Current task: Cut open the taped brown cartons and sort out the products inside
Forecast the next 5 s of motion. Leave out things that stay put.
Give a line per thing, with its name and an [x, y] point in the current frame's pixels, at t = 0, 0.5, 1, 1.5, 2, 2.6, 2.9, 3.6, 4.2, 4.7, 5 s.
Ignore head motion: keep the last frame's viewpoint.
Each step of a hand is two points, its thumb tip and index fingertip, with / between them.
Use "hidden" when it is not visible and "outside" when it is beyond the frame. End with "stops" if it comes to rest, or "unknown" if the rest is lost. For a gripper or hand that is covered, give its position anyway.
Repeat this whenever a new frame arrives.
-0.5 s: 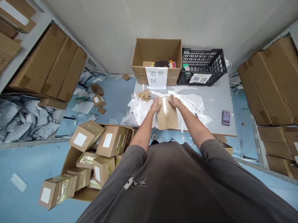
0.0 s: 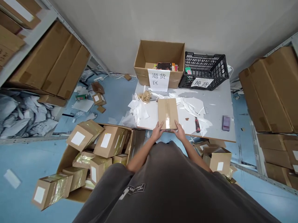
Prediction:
small taped brown carton: [168, 114] [168, 114] [168, 112] [163, 103] [170, 112] [170, 113] [172, 114] [171, 116] [172, 115] stops
red and black utility knife: [197, 125] [197, 125] [197, 125] [197, 125] [197, 125] [196, 122] [194, 121] [171, 106] [171, 105] [179, 123] [181, 129]
left hand: [166, 130]/[163, 120] [163, 107]/[157, 98] [165, 113]/[162, 104] [163, 116]/[160, 109] [169, 123]/[164, 115] [166, 120]/[162, 103] [167, 122]/[164, 105] [169, 122]/[166, 105] stops
right hand: [172, 129]/[176, 119] [172, 109]/[174, 101] [175, 113]/[177, 103] [171, 115]/[171, 109] [189, 128]/[190, 122] [195, 125]/[197, 123] [191, 118]/[194, 117] [170, 107]/[172, 105] [171, 110]/[171, 106] [176, 127]/[177, 125] [181, 135]/[180, 132]

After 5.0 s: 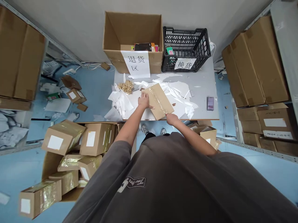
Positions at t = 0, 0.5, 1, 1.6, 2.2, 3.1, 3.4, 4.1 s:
small taped brown carton: [158, 102] [154, 106] [152, 106] stops
red and black utility knife: [167, 116] [172, 105] [170, 101] [176, 121] [174, 113] [172, 109] [166, 93] [164, 108]
left hand: [156, 109]/[147, 93] [156, 113]/[142, 102] [160, 118]/[161, 108] [161, 120]/[161, 106] [162, 109]/[161, 100] [157, 108]/[153, 98] [149, 112]/[140, 108] [147, 121]/[156, 117]
right hand: [167, 121]/[166, 119] [165, 110]/[171, 105] [166, 104]/[169, 101] [169, 118]/[171, 120] [172, 114]/[172, 113] [166, 113]/[171, 110] [161, 97]/[167, 95] [159, 115]/[164, 109]

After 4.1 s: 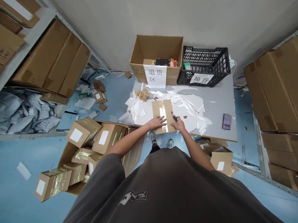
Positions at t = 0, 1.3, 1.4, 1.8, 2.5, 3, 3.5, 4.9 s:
red and black utility knife: [175, 118] [185, 123] [187, 124] [187, 131] [183, 122] [186, 119] [182, 121] [176, 122]
left hand: [157, 129]/[166, 126] [168, 128]/[170, 113] [168, 127]/[169, 113] [171, 124]/[170, 113] [172, 116]/[170, 107] [172, 119]/[171, 109] [160, 113]/[159, 105] [153, 119]/[152, 118]
right hand: [170, 125]/[175, 120] [180, 121]/[183, 123] [179, 122]/[182, 123] [179, 126]/[183, 129] [181, 122]/[181, 122] [187, 120]/[188, 119] [174, 119]/[180, 119] [172, 119]/[171, 117]

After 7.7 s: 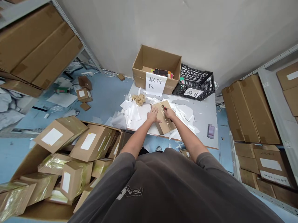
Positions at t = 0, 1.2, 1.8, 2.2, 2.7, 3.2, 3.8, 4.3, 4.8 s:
small taped brown carton: [163, 117] [164, 117] [165, 116] [160, 120] [160, 122] stops
red and black utility knife: [165, 110] [168, 120] [182, 127] [178, 119] [179, 120] [180, 137] [180, 134] [177, 131] [180, 134]
left hand: [163, 123]/[159, 109] [162, 123]/[159, 109] [163, 123]/[159, 109] [160, 127]/[152, 117] [164, 136]/[168, 126] [163, 136]/[167, 124] [168, 128]/[169, 115] [169, 126]/[168, 118] [169, 126]/[168, 118]
right hand: [164, 110]/[166, 111] [166, 125]/[168, 123] [179, 128]/[181, 131] [172, 124]/[177, 121] [173, 124]/[178, 122] [175, 132]/[176, 137] [181, 132]/[179, 138] [176, 132]/[176, 130] [175, 132]/[178, 132]

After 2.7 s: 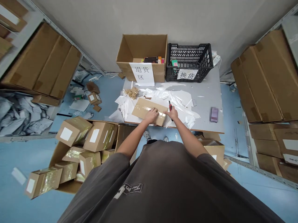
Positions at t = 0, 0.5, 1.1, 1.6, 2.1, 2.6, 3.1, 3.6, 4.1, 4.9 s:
red and black utility knife: [170, 107] [172, 125] [171, 121] [169, 118] [173, 121] [167, 102] [166, 115] [167, 111] [173, 112] [173, 120]
left hand: [156, 125]/[159, 115] [155, 125]/[159, 113] [159, 117]/[160, 104] [160, 115]/[159, 107] [159, 114]/[159, 107] [145, 116]/[137, 114] [146, 120]/[152, 118] [147, 123]/[155, 118] [155, 126]/[157, 114] [155, 127]/[158, 111]
right hand: [164, 112]/[170, 110] [166, 120]/[168, 125] [171, 120]/[171, 125] [167, 119]/[169, 118] [167, 120]/[171, 120] [160, 105]/[166, 103] [159, 119]/[165, 117] [159, 114]/[166, 112] [170, 113]/[172, 114] [170, 120]/[171, 121]

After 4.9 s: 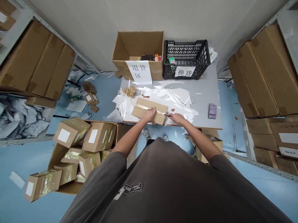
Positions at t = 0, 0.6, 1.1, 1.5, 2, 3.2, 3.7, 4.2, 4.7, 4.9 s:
small taped brown carton: [150, 111] [149, 112] [149, 112] [150, 112] [150, 111] [150, 114] [149, 114] [144, 112] stops
red and black utility knife: [171, 117] [170, 118] [168, 114] [168, 114] [174, 126] [172, 118] [170, 121] [160, 99] [157, 108] [158, 109]
left hand: [154, 125]/[157, 109] [155, 126]/[156, 110] [153, 125]/[156, 107] [153, 125]/[155, 108] [154, 125]/[157, 109] [160, 118]/[159, 107] [159, 117]/[158, 106] [140, 116]/[136, 110] [144, 116]/[138, 110] [144, 116]/[140, 109]
right hand: [169, 118]/[170, 118] [169, 118]/[170, 121] [168, 116]/[169, 116] [168, 117]/[168, 116] [164, 122]/[169, 124] [170, 119]/[171, 117] [165, 121]/[169, 121] [154, 101]/[159, 100] [151, 107]/[156, 108] [151, 108]/[157, 110]

